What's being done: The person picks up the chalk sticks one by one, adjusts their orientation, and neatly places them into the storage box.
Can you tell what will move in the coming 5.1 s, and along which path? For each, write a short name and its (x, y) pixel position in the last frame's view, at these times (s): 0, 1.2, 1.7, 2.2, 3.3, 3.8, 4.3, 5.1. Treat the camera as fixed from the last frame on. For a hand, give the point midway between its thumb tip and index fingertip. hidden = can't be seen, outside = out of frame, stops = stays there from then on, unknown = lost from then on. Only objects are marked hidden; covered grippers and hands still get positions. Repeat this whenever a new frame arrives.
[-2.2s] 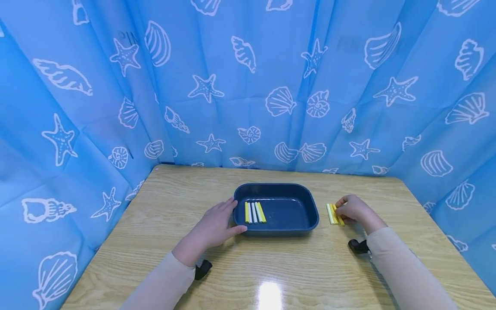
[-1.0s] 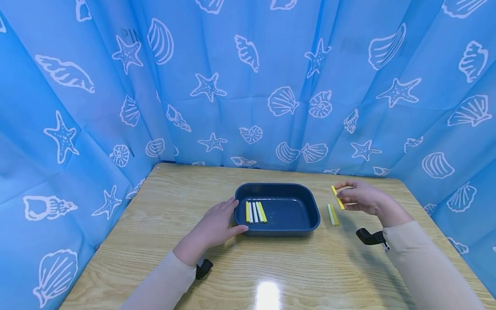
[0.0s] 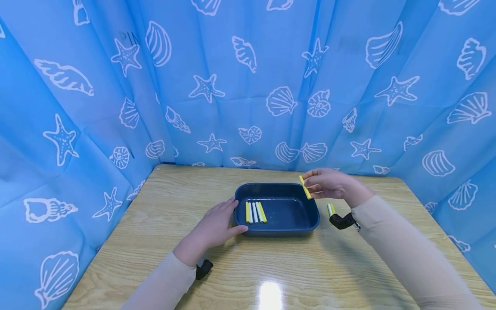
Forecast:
yellow chalk stick: (305, 188) (276, 197) (273, 204) (269, 209) (266, 213) stops
right hand: (302, 182) (273, 194) (268, 201) (265, 206) (277, 200) (291, 200) (303, 200) (325, 205)

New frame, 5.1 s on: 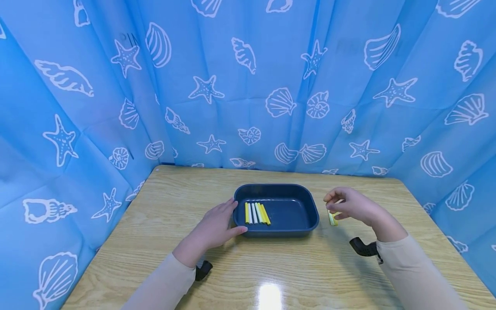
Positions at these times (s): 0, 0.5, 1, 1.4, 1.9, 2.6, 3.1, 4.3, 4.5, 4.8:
yellow chalk stick: (336, 220) (336, 220) (334, 215) (334, 215) (334, 215) (337, 216) (339, 210) (310, 192) (304, 192) (296, 193)
right hand: (324, 205) (333, 206) (333, 208) (332, 209) (334, 210) (334, 212) (337, 205) (307, 188) (301, 188) (292, 189)

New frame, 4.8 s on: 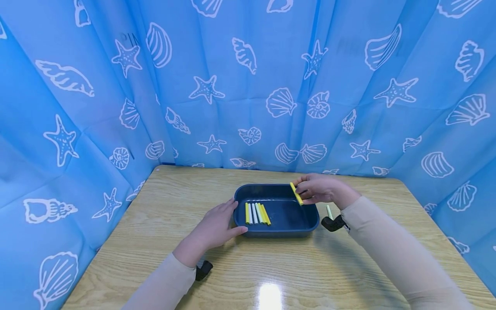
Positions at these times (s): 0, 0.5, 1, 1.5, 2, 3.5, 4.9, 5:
yellow chalk stick: (297, 194) (285, 196) (277, 202) (274, 209) (270, 213) stops
right hand: (292, 189) (281, 193) (273, 200) (270, 206) (267, 206) (300, 199) (330, 206) (330, 206)

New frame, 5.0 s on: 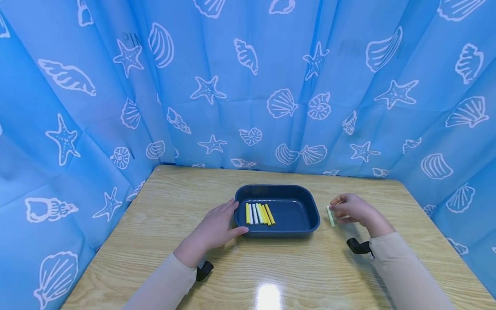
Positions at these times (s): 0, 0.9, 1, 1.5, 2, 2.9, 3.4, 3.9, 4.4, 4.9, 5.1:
white chalk stick: (331, 217) (330, 216) (331, 216) (333, 215) (333, 204) (310, 192) (293, 193) (282, 199) (277, 207) (274, 212) (274, 214)
right hand: (330, 207) (328, 214) (328, 214) (330, 210) (328, 201) (305, 188) (289, 189) (277, 196) (273, 203) (271, 210) (270, 211)

